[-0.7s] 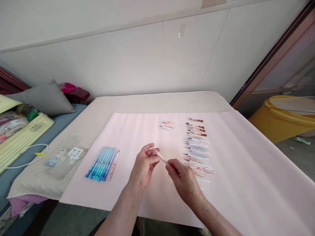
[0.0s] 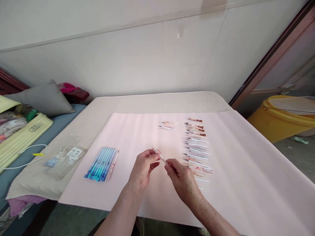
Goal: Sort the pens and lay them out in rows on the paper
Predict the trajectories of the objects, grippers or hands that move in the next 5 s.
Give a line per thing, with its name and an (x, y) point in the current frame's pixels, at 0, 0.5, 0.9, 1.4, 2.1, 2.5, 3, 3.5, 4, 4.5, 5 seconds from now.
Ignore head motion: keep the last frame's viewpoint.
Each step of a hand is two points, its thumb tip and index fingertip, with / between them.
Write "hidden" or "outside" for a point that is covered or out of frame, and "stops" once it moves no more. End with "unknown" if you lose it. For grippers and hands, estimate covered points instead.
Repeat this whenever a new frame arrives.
white and pink patterned pen: (163, 160) (163, 161) (168, 157) (167, 160) (168, 164) (168, 162) (165, 148) (164, 132) stops
white and pink patterned pen: (113, 166) (113, 166) (113, 166) (113, 166) (113, 166) (113, 166) (113, 166) (113, 166) (113, 166) (113, 166) (131, 156)
left hand: (160, 155)/(158, 151) (147, 147)/(147, 150) (151, 151)/(151, 153) (169, 160)/(168, 161) (166, 160)/(165, 162) (171, 160)/(171, 165) (158, 155)/(157, 153) (148, 151)/(149, 149) (147, 151)/(147, 149) (134, 149)/(135, 147) (131, 154)/(131, 150)
right hand: (167, 165)/(166, 168) (171, 165)/(166, 165) (175, 161)/(170, 161) (173, 163)/(168, 165) (179, 159)/(174, 156) (172, 165)/(164, 161) (166, 150)/(161, 147) (162, 135)/(162, 132) (164, 152)/(162, 149) (168, 164)/(168, 161) (165, 166)/(162, 168)

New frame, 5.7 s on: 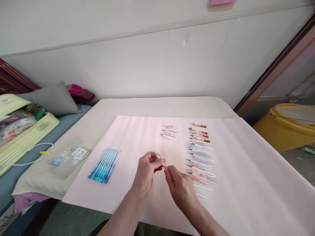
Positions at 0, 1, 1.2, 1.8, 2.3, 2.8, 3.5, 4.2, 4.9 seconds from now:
left hand: (163, 159)/(161, 159) (161, 158)/(156, 149) (161, 158)/(156, 149) (161, 158)/(157, 149) (161, 157)/(156, 148) (159, 154)/(155, 147) (163, 156)/(163, 154) (148, 150)/(147, 153) (168, 166)/(168, 165)
right hand: (166, 170)/(167, 178) (168, 168)/(175, 179) (168, 168)/(175, 178) (168, 169)/(173, 179) (169, 169)/(174, 179) (170, 169)/(173, 178) (172, 166)/(167, 163) (173, 167)/(169, 164) (172, 167)/(167, 168)

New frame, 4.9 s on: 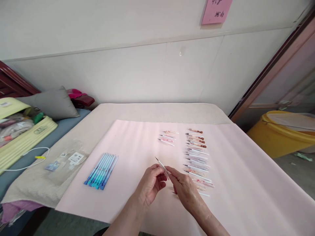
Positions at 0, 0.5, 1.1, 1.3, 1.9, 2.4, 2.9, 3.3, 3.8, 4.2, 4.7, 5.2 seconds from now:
white and pink patterned pen: (165, 170) (163, 171) (169, 175) (167, 173) (163, 152) (159, 149) stops
blue gradient pen: (110, 172) (110, 172) (110, 172) (110, 172) (110, 172) (110, 172) (110, 172) (110, 172) (110, 172) (109, 172) (126, 167) (157, 173)
left hand: (165, 171)/(165, 170) (161, 166)/(160, 169) (171, 173)/(169, 175) (171, 172)/(168, 174) (148, 159)/(145, 157) (140, 157)/(139, 155) (143, 159)/(142, 157) (151, 156)/(152, 157) (155, 153)/(156, 153) (126, 165)/(127, 161) (127, 166)/(126, 168) (152, 163)/(154, 159)
right hand: (169, 172)/(164, 173) (171, 176)/(164, 172) (171, 170)/(165, 171) (172, 179)/(164, 171) (166, 156)/(162, 153) (161, 148)/(161, 143) (168, 173)/(167, 172) (171, 175)/(169, 175) (171, 176)/(170, 176) (168, 182)/(168, 181) (163, 180)/(158, 180) (159, 174)/(155, 178)

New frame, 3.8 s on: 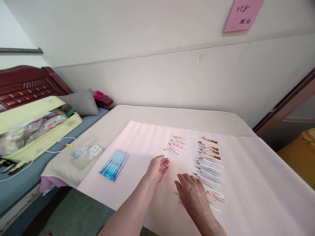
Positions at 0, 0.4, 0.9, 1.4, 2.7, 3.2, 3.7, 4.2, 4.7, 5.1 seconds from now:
blue gradient pen: (122, 167) (121, 166) (136, 165) (165, 175) (164, 170) (163, 173) (163, 172) (162, 170) (169, 172) (167, 173)
left hand: (165, 155)/(165, 156) (137, 162)/(138, 158) (137, 163)/(137, 165) (161, 163)/(163, 160) (158, 161)/(160, 159) (157, 160)/(157, 162) (156, 159)/(155, 157) (151, 158)/(150, 160) (151, 159)/(149, 160) (163, 167)/(164, 168)
right hand: (179, 180)/(178, 180) (175, 185)/(175, 185) (170, 182)/(166, 182) (167, 175)/(163, 178) (165, 175)/(171, 184) (164, 177)/(164, 182) (165, 177)/(165, 183) (171, 172)/(171, 179) (182, 178)/(182, 177) (176, 178)/(174, 177)

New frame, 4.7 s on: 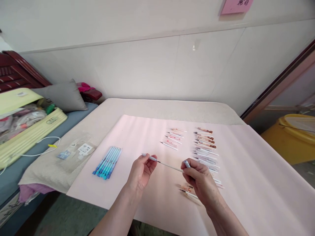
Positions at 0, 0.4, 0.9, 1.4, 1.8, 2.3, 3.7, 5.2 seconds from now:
blue gradient pen: (169, 166) (167, 167) (170, 174) (168, 171) (164, 166) (161, 149) (168, 149) (168, 149)
blue gradient pen: (113, 164) (113, 164) (113, 164) (113, 164) (113, 164) (113, 164) (113, 164) (137, 164)
left hand: (149, 154)/(148, 155) (163, 162)/(164, 162) (170, 169)/(167, 170) (171, 172)/(169, 170) (166, 171)/(165, 166) (139, 152)/(138, 150) (153, 166)/(154, 163) (136, 158)/(137, 155)
right hand: (184, 171)/(184, 170) (178, 171)/(175, 170) (176, 164)/(171, 163) (173, 175)/(164, 169) (170, 171)/(164, 165) (165, 151)/(164, 148) (164, 186)/(160, 187) (162, 181)/(156, 177)

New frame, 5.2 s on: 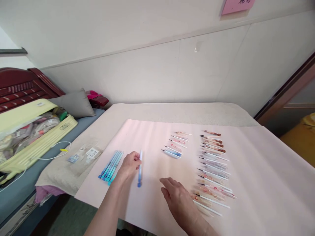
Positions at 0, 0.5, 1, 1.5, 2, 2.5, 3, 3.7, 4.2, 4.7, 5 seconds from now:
blue gradient pen: (140, 169) (163, 173) (164, 172) (163, 171) (161, 170) (167, 172) (171, 166) (171, 177) (166, 173) (166, 161) (166, 164)
left hand: (139, 162)/(141, 160) (160, 163)/(161, 158) (160, 162)/(159, 164) (159, 162)/(159, 156) (153, 157)/(153, 156) (157, 160)/(156, 161) (154, 160)/(153, 160) (172, 176)/(171, 174) (173, 177)/(171, 173) (161, 170)/(159, 169) (163, 173)/(160, 173)
right hand: (166, 187)/(159, 183) (166, 173)/(163, 182) (165, 176)/(167, 184) (166, 177)/(168, 183) (166, 177)/(168, 184) (170, 174)/(171, 178) (180, 170)/(179, 170) (175, 173)/(170, 172) (173, 182)/(165, 171) (171, 165)/(166, 160) (170, 167)/(169, 166)

